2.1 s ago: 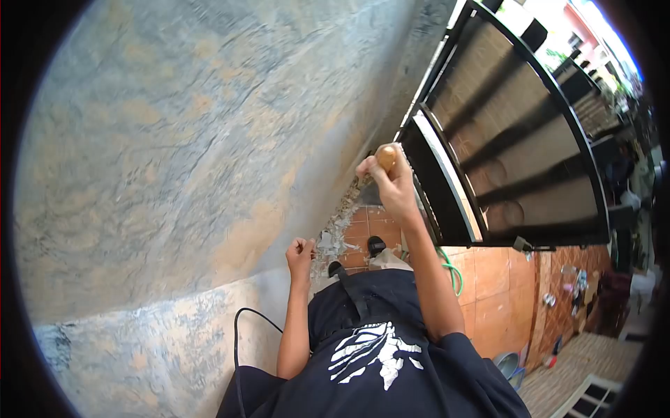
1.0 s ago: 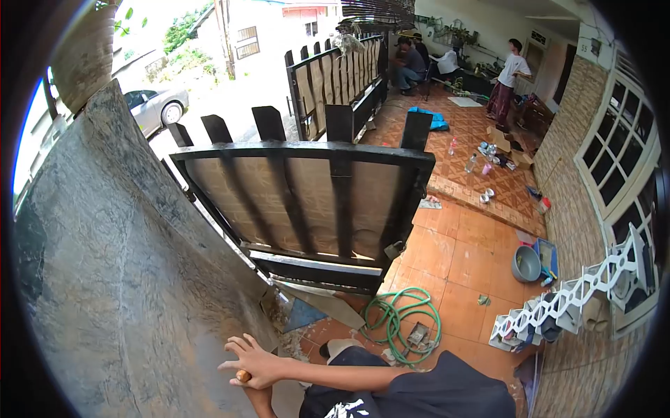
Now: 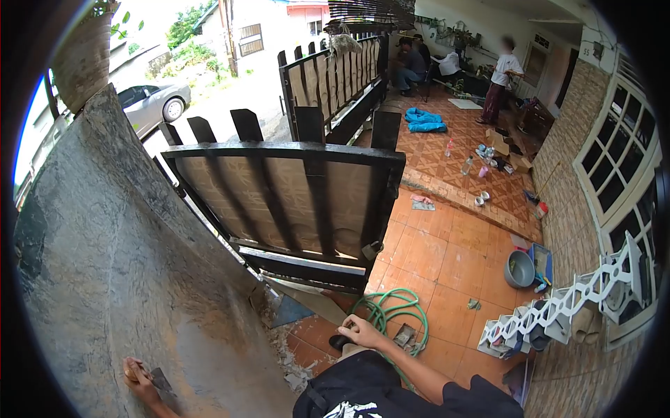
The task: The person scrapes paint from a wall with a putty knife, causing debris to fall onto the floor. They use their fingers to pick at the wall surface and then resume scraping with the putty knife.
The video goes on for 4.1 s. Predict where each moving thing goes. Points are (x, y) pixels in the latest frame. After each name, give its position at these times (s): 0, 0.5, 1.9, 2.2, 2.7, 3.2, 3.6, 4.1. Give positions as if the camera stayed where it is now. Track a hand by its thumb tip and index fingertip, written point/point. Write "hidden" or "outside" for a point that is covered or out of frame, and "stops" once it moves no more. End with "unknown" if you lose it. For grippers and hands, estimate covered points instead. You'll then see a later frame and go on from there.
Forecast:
putty knife with wooden handle: (150, 374) (155, 385) (166, 383) (173, 389) (178, 389) (181, 385) (186, 386) (191, 392)
left hand: (129, 360)/(138, 365) (145, 372)/(153, 374) (157, 376)/(168, 387) (163, 375)/(174, 388) (169, 379)/(179, 391) (172, 375)/(184, 386) (178, 376)/(188, 386) (189, 381)/(187, 380)
right hand: (340, 330)/(346, 328) (347, 335)/(345, 328) (359, 331)/(358, 335) (355, 322)/(354, 327) (356, 316)/(355, 320) stops

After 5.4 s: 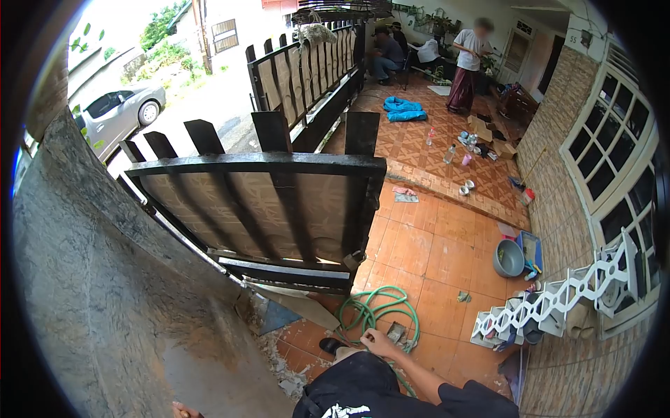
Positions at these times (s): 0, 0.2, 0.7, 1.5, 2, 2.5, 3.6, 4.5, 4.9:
putty knife with wooden handle: hidden hidden hidden outside (189, 408) (198, 394) outside (175, 406) (161, 392)
left hand: (179, 404)/(186, 413) (172, 404)/(180, 411) (170, 403)/(184, 417) (173, 410)/outside (207, 417)/(204, 416) (210, 393)/(205, 398) outside (331, 411)/(330, 412) (321, 403)/(320, 404)
right hand: (362, 338)/(366, 338) (359, 336)/(362, 337) (357, 330)/(360, 332) (318, 355)/(320, 353) outside (187, 391)/(183, 392) outside/(182, 415) (168, 413)/(173, 400) (157, 403)/(167, 392)

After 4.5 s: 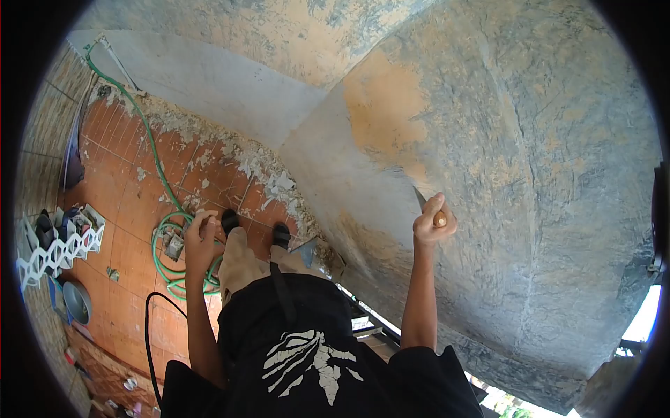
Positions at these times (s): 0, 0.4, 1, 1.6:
putty knife with wooden handle: (431, 210) (448, 233) (442, 231) (433, 218)
left hand: (212, 219)/(214, 214) (225, 232)/(228, 226) (256, 232)/(259, 227) (245, 229)/(247, 224)
right hand: (444, 199)/(431, 219) (459, 213)/(439, 230) (460, 219)/(440, 234) (457, 211)/(435, 225)

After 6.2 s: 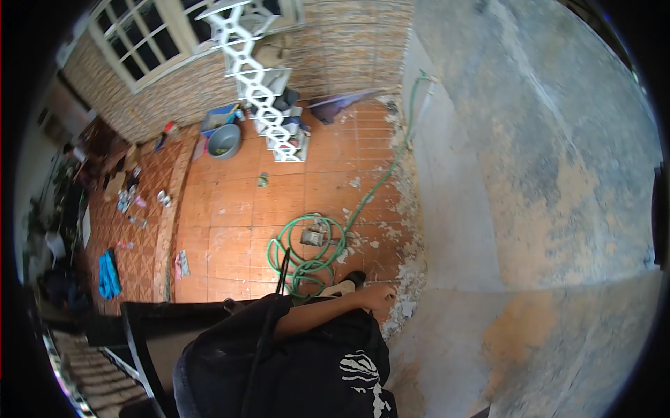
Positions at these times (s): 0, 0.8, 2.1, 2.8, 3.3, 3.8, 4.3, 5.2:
putty knife with wooden handle: hidden (498, 399) (491, 395) (491, 393) (493, 379) (494, 385) stops

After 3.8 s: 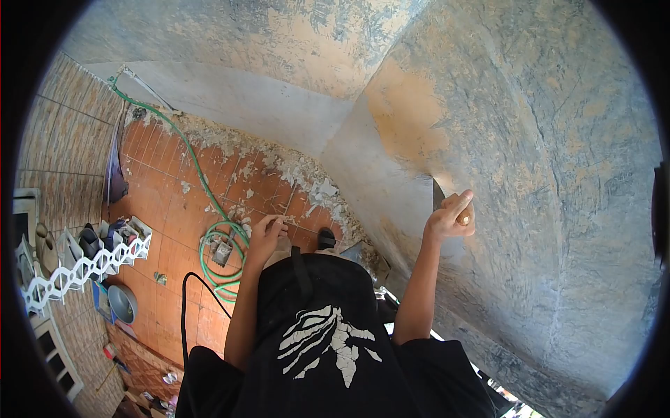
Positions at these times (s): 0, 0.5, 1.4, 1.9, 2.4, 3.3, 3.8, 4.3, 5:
putty knife with wooden handle: (449, 206) (443, 201) (447, 207) (451, 213) (451, 216) (447, 219) (465, 229) (465, 227) (460, 221)
right hand: (472, 191)/(450, 212) (461, 182)/(443, 204) (457, 188)/(442, 210) (475, 203)/(454, 220) (474, 209)/(454, 225) (464, 205)/(448, 225) (500, 230)/(475, 248) (503, 229)/(476, 246) (482, 213)/(459, 227)

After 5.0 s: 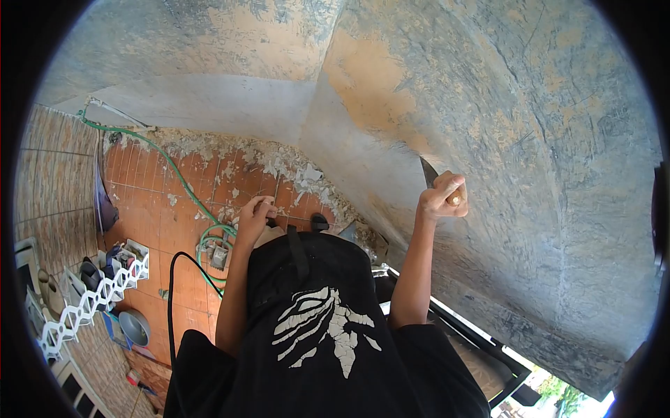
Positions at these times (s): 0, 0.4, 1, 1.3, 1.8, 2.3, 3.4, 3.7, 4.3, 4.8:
putty knife with wooden handle: (440, 185) (422, 186) (448, 267) (452, 287) (462, 289) (466, 270) (464, 222) (461, 221) (462, 221) (454, 208)
left hand: (266, 200)/(271, 199) (262, 209)/(266, 207) (410, 165)/(405, 165) (423, 162)/(417, 161) (420, 161)/(417, 161) (412, 180)/(404, 185) (452, 217)/(449, 201) (450, 215)/(448, 204) (449, 216)/(450, 206) (444, 206)/(452, 208)
right hand: (463, 173)/(441, 192) (430, 171)/(418, 193) (463, 253)/(441, 264) (467, 278)/(448, 284) (474, 278)/(458, 285) (486, 269)/(465, 277) (487, 228)/(463, 232) (480, 225)/(458, 228) (486, 226)/(460, 232) (471, 203)/(452, 212)

